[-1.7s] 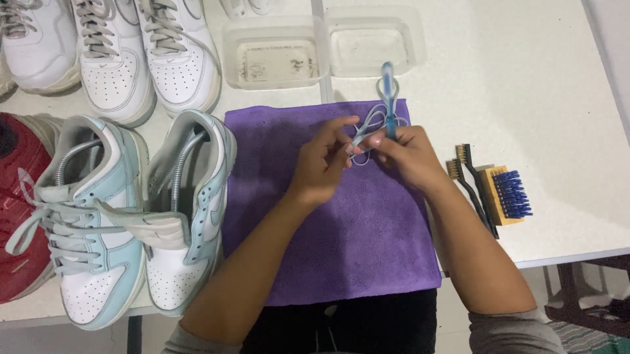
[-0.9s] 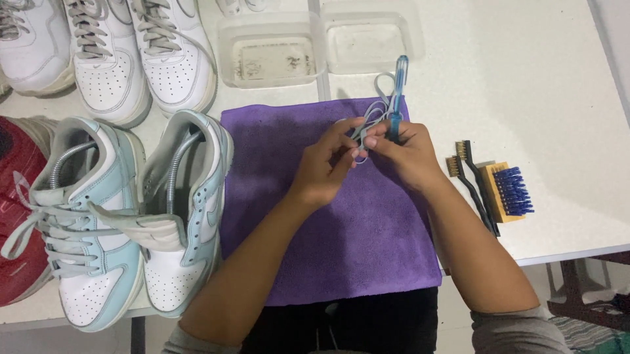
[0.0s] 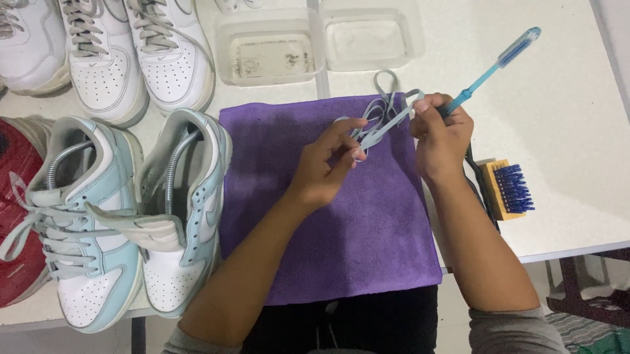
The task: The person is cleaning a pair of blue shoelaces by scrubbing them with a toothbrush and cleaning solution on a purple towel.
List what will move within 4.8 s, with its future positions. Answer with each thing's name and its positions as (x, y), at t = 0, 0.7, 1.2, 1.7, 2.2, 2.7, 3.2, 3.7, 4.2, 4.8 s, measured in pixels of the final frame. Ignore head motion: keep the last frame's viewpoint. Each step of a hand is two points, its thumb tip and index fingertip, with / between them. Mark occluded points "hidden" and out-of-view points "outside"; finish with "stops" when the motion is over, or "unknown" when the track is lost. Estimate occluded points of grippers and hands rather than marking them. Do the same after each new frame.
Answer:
blue toothbrush: (471, 89) (478, 88) (389, 108) (451, 93) (453, 96) (422, 105) (415, 103) (360, 91) (351, 63) (395, 91)
light blue shoelace: (382, 124) (384, 126) (369, 121) (376, 125) (378, 126) (376, 119) (375, 120) (358, 137) (356, 136) (359, 131)
left hand: (357, 150)/(365, 122) (358, 154)/(371, 127) (349, 150)/(346, 105) (355, 149)/(355, 108) (356, 165)/(377, 124) (359, 156)/(377, 132) (361, 169)/(377, 136) (348, 158)/(357, 116) (342, 152)/(350, 111) (340, 152)/(342, 104)
right hand: (416, 100)/(419, 105) (426, 96)/(424, 103) (358, 137)/(359, 133) (400, 107)/(404, 110) (399, 112)/(400, 114) (380, 124)/(380, 127) (380, 123)/(378, 125) (376, 103)/(376, 92) (368, 63)/(368, 58) (413, 94)/(416, 91)

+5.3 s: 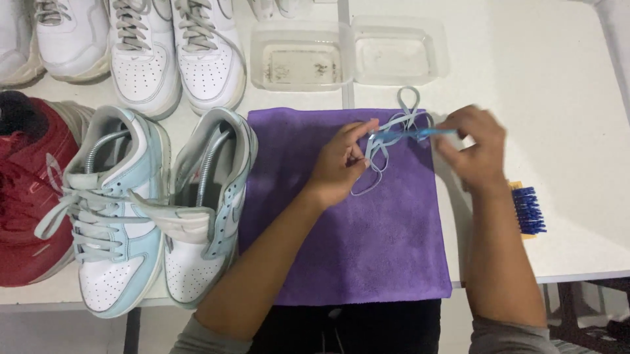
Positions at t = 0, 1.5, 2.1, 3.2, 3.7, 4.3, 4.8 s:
blue toothbrush: (424, 133) (408, 145) (420, 134) (405, 138) (426, 126) (452, 105) (436, 115)
left hand: (364, 165)/(376, 122) (370, 168)/(378, 119) (365, 165)/(374, 117) (369, 165)/(378, 114) (366, 164)/(373, 112) (364, 163)/(370, 112) (374, 180)/(390, 134)
right hand: (429, 132)/(436, 126) (414, 142)/(417, 137) (428, 132)/(434, 127) (412, 138)/(419, 132) (433, 126)/(440, 122) (459, 116)/(461, 112) (400, 142)/(402, 135)

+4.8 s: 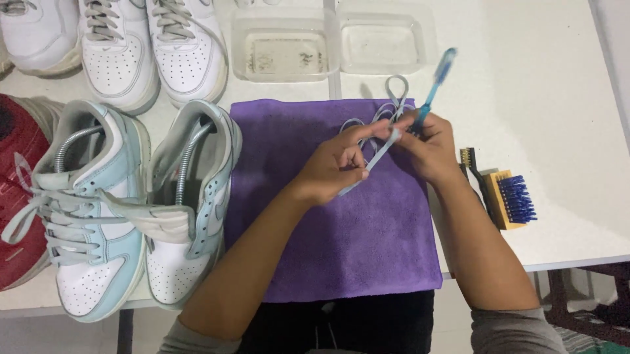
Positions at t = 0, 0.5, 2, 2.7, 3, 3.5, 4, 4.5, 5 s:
blue toothbrush: (427, 103) (464, 100) (403, 126) (390, 134) (400, 127) (387, 138) (393, 136) (409, 126) (414, 122)
left hand: (364, 172)/(380, 124) (361, 173)/(378, 152) (364, 153)/(373, 126) (356, 148)/(364, 114) (356, 150)/(368, 117) (358, 152)/(368, 118) (364, 155)/(372, 120) (362, 156)/(371, 117) (359, 154)/(363, 112)
right hand: (390, 132)/(393, 125) (419, 114)/(423, 112) (402, 131)/(403, 118) (393, 136)/(398, 128) (403, 127)/(407, 120) (389, 140)/(394, 130) (394, 138)/(399, 128) (411, 128)/(417, 121) (416, 125)/(421, 118)

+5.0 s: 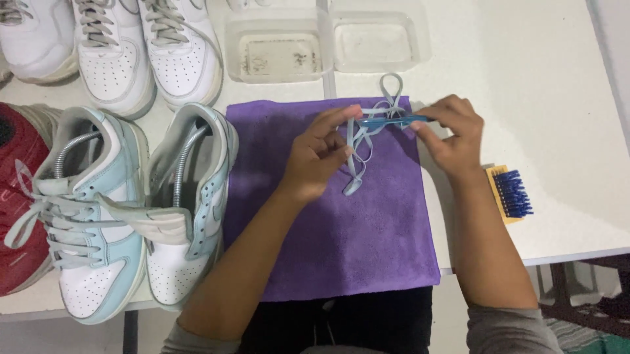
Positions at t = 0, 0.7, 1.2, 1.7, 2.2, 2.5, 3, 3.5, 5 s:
blue toothbrush: (407, 119) (410, 117) (402, 119) (387, 129) (406, 116) (404, 117) (381, 131) (425, 107) (423, 107)
left hand: (352, 152)/(355, 110) (351, 150)/(355, 110) (351, 151)/(356, 111) (351, 151)/(356, 111) (350, 151)/(354, 110) (350, 151)/(355, 108) (351, 152)/(358, 114) (349, 150)/(353, 108) (361, 163)/(369, 123)
right hand: (409, 122)/(414, 115) (413, 120)/(419, 111) (404, 121)/(413, 111) (391, 130)/(399, 121) (411, 119)/(419, 110) (407, 119)/(416, 112) (387, 132)/(396, 121) (424, 111)/(432, 105) (409, 114)/(409, 109)

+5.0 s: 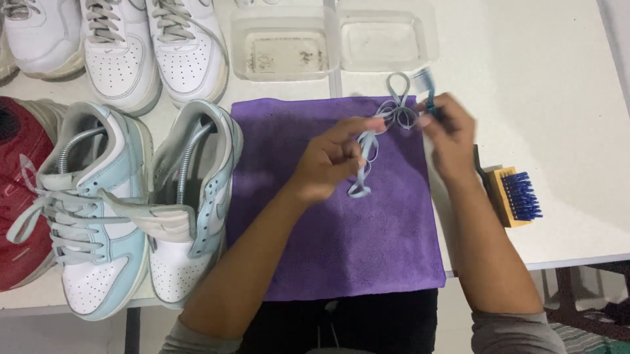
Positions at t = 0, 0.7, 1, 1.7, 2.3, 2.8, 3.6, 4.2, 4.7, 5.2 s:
blue toothbrush: (431, 107) (441, 114) (465, 109) (480, 101) (504, 96) (478, 96) (419, 99) (359, 62) (371, 65) (413, 106)
light blue shoelace: (373, 139) (385, 136) (388, 132) (391, 131) (397, 127) (396, 126) (383, 129) (360, 134) (364, 131) (371, 128)
left hand: (367, 163)/(376, 122) (363, 170)/(381, 159) (361, 161)/(374, 156) (365, 163)/(382, 131) (362, 164)/(380, 133) (369, 185)/(403, 154) (366, 177)/(391, 148) (341, 142)/(346, 104) (339, 141)/(345, 103) (342, 141)/(344, 99)
right hand: (417, 114)/(417, 109) (412, 118)/(414, 113) (434, 108)/(435, 103) (446, 97)/(446, 96) (468, 90)/(468, 87) (441, 94)/(442, 94) (408, 107)/(408, 98) (382, 68)/(370, 58) (399, 73)/(384, 59) (420, 108)/(420, 103)

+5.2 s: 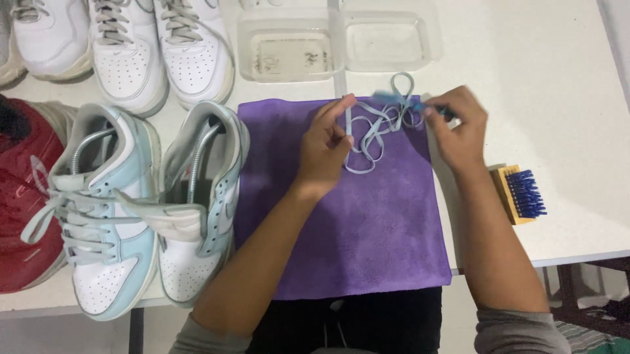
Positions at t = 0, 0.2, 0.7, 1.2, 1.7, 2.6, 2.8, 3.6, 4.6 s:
blue toothbrush: (417, 105) (406, 113) (406, 120) (398, 129) (400, 129) (403, 124) (412, 119) (393, 136) (386, 139)
left hand: (348, 140)/(350, 98) (350, 144)/(360, 101) (356, 147)/(367, 105) (363, 152)/(373, 110) stops
right hand: (424, 107)/(424, 102) (413, 112)/(414, 106) (413, 116)/(416, 110) (408, 125)/(410, 117) (408, 124)/(410, 119) (410, 122)/(412, 113) (420, 117)/(425, 109) (402, 134)/(405, 125) (393, 135)/(396, 127)

